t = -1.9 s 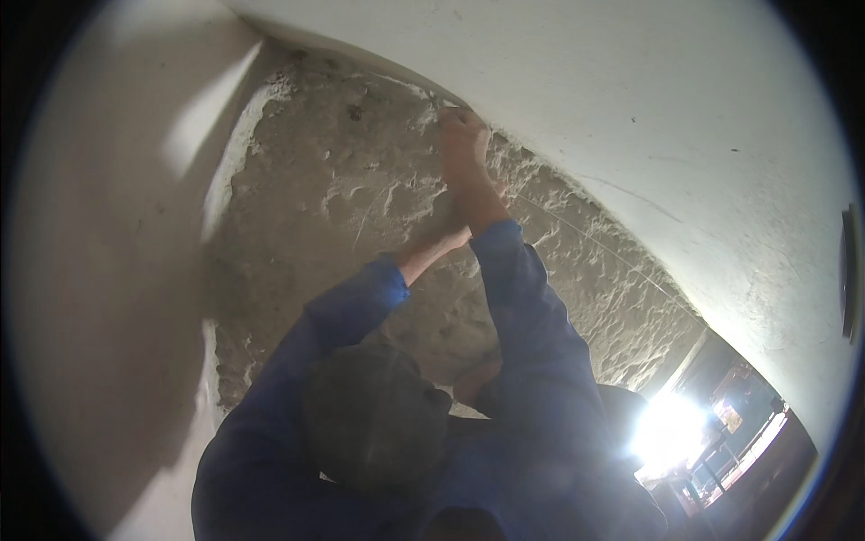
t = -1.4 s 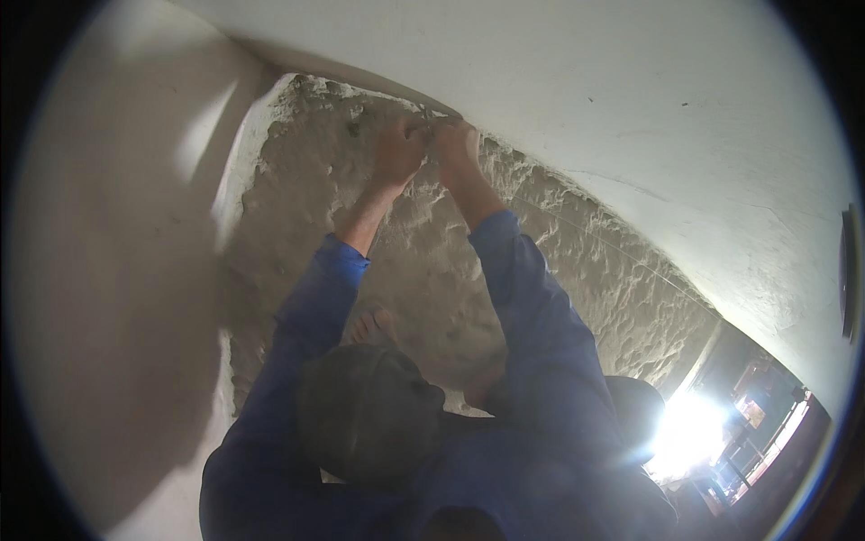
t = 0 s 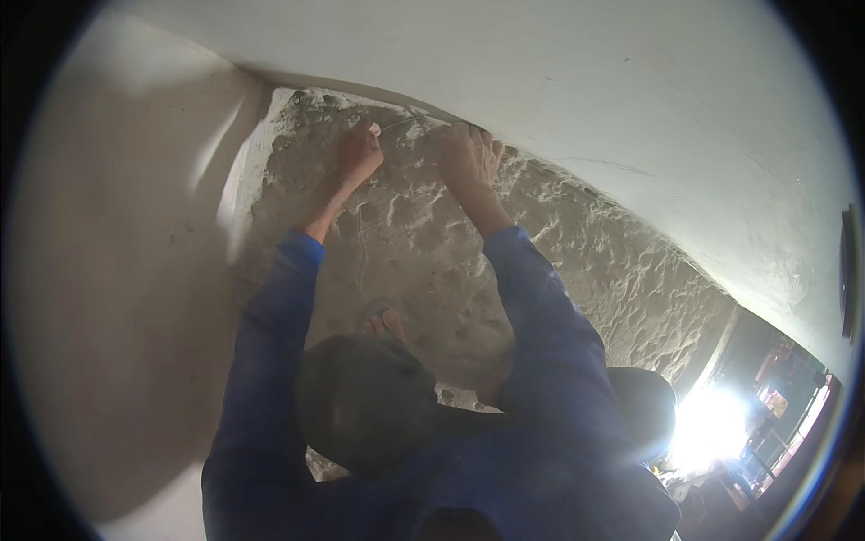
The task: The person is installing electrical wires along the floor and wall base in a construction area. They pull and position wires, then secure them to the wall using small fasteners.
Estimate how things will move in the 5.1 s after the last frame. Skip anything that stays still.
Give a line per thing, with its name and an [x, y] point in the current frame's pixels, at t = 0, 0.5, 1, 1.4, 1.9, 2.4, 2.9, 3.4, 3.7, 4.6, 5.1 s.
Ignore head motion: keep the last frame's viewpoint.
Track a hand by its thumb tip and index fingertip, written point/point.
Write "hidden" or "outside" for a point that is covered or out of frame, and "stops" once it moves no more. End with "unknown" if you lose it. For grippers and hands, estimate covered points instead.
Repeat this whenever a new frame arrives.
thin white string line: [395, 126] [370, 145] [341, 208] [347, 238] [314, 362] [308, 429] [326, 342] [338, 291] [330, 304] [276, 431] [325, 324]
left hand: [372, 138]/[376, 131] [349, 165]/[350, 169] [281, 295]/[283, 292] [289, 356]/[293, 361] [308, 387]/[312, 386] [303, 465]/[303, 462] [298, 455]/[300, 453] [287, 438]/[289, 435] [285, 431]/[287, 428] [271, 444]/[272, 441] [274, 439]/[275, 436]
right hand: [441, 144]/[451, 135] [451, 155]/[449, 147] [491, 175]/[485, 165] [518, 175]/[520, 166] [486, 234]/[487, 231] [347, 344]/[331, 321] [332, 351]/[323, 344] [330, 354]/[320, 347] [318, 361]/[311, 357] [273, 427]/[274, 421] [275, 428]/[270, 422]

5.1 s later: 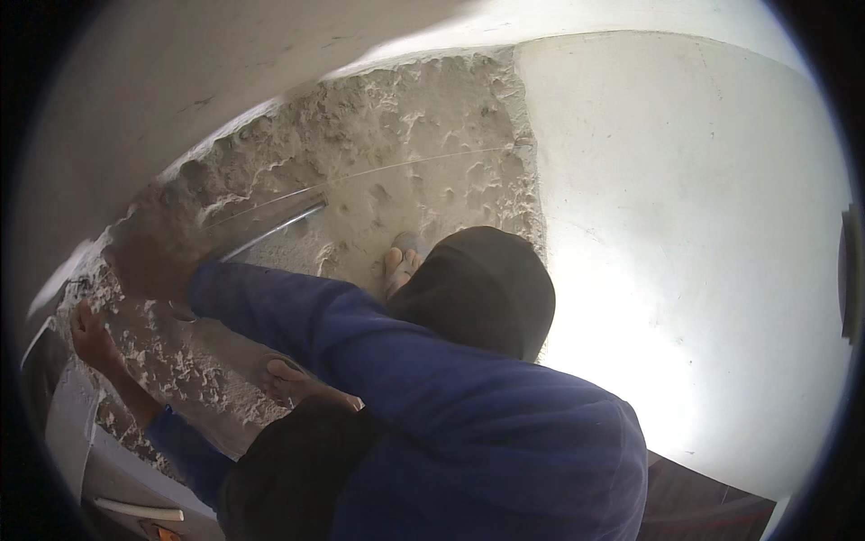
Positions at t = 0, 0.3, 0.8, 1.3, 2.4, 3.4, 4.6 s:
thin white string line: [291, 195] [282, 200] [278, 202] [113, 296] [112, 279] [120, 282] [120, 284]
left hand: [83, 304]/[82, 301] [84, 308]/[80, 305] [82, 311]/[78, 307] [94, 336]/[98, 320] [107, 291]/[110, 287] [115, 301]/[120, 290] [113, 285]/[116, 277]

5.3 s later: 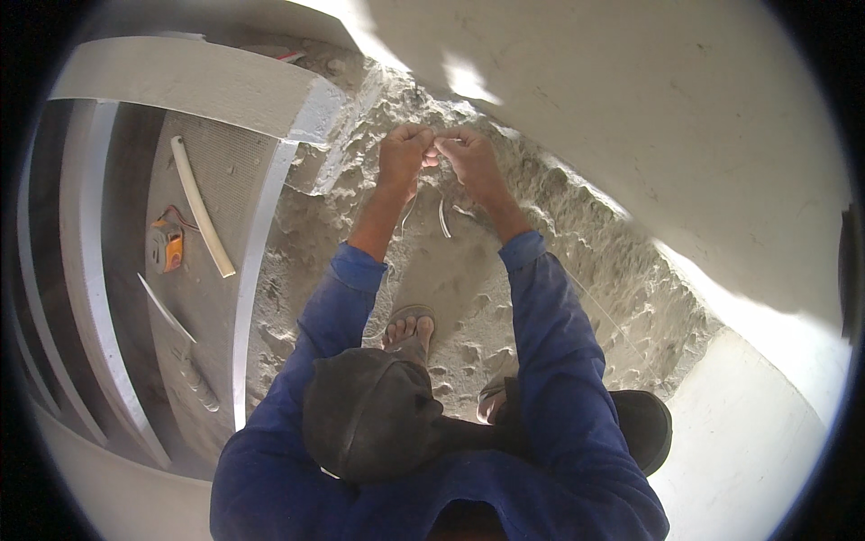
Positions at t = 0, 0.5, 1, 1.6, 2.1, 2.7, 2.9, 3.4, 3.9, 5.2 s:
thin white string line: [435, 141] [438, 137] [445, 166] [453, 160] [440, 144] [433, 146] [430, 149] [436, 147] [422, 114] [404, 133]
left hand: [430, 133]/[432, 132] [431, 130]/[433, 128] [463, 154]/[472, 148] [513, 206]/[517, 187] [490, 184]/[492, 173] [475, 172]/[489, 170] [473, 170]/[488, 168] [487, 175]/[495, 168] [393, 110]/[419, 115] [380, 122]/[388, 124]
right hand: [440, 140]/[438, 139] [440, 135]/[437, 137] [445, 119]/[444, 121] [436, 113]/[438, 116] [421, 108]/[422, 111] [413, 99]/[414, 106] [411, 96]/[413, 105] [424, 113]/[429, 124] [425, 108]/[421, 110] [425, 142]/[427, 136]

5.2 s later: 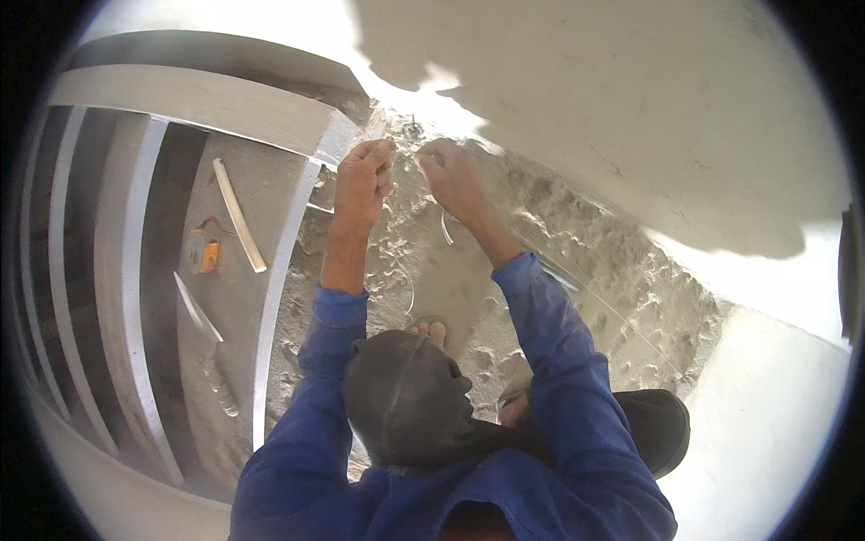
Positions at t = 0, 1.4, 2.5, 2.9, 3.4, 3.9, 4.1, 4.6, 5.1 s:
thin white string line: [404, 153] [421, 171] [415, 182] [409, 194] [413, 200] [418, 186] [420, 184] [436, 164] [460, 183]
left hand: [385, 145]/[391, 147] [414, 166]/[421, 163] [411, 169]/[416, 170] [410, 167]/[417, 170] [412, 167]/[419, 172] [415, 158]/[424, 160] [417, 159]/[425, 161] [427, 174]/[424, 171] [525, 225]/[529, 221]
right hand: [422, 158]/[424, 155] [425, 163]/[422, 164] [422, 174]/[425, 169] [421, 174]/[418, 173] [423, 170]/[420, 170] [426, 163]/[425, 161] [430, 161]/[427, 164] [438, 155]/[439, 156] [443, 144]/[444, 147]

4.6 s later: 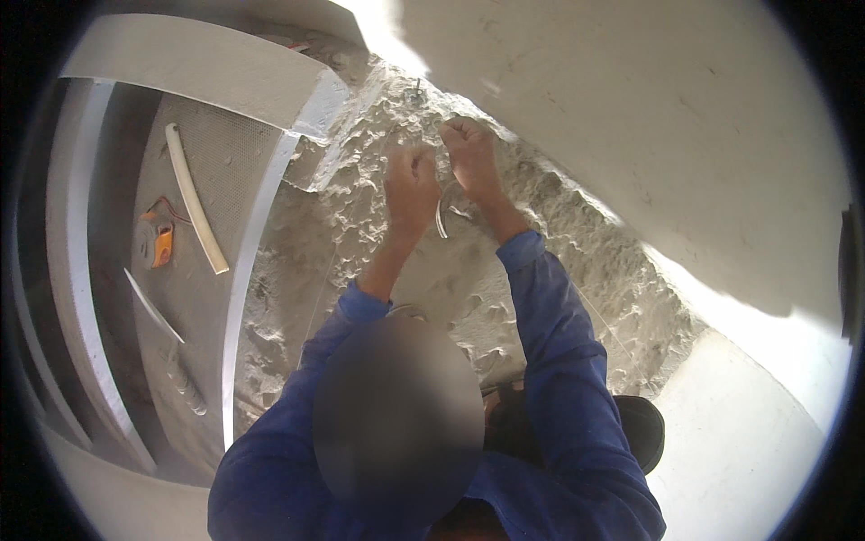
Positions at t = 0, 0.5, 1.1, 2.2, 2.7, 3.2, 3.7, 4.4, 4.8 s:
thin white string line: [438, 142] [463, 167] [433, 148] [416, 118] [416, 122] [409, 124] [412, 116] [414, 112] [418, 121]
left hand: [427, 153]/[423, 148] [530, 227]/[534, 222] [499, 205]/[508, 200] [494, 190]/[506, 184] [495, 190]/[508, 184] [423, 166]/[424, 154] [403, 117]/[400, 108] [405, 125]/[399, 114] [426, 144]/[413, 141]
right hand: [442, 131]/[441, 132] [449, 118]/[448, 121] [425, 110]/[422, 114] [422, 103]/[420, 116] [418, 104]/[416, 113] [422, 105]/[421, 115] [419, 108]/[416, 110] stops

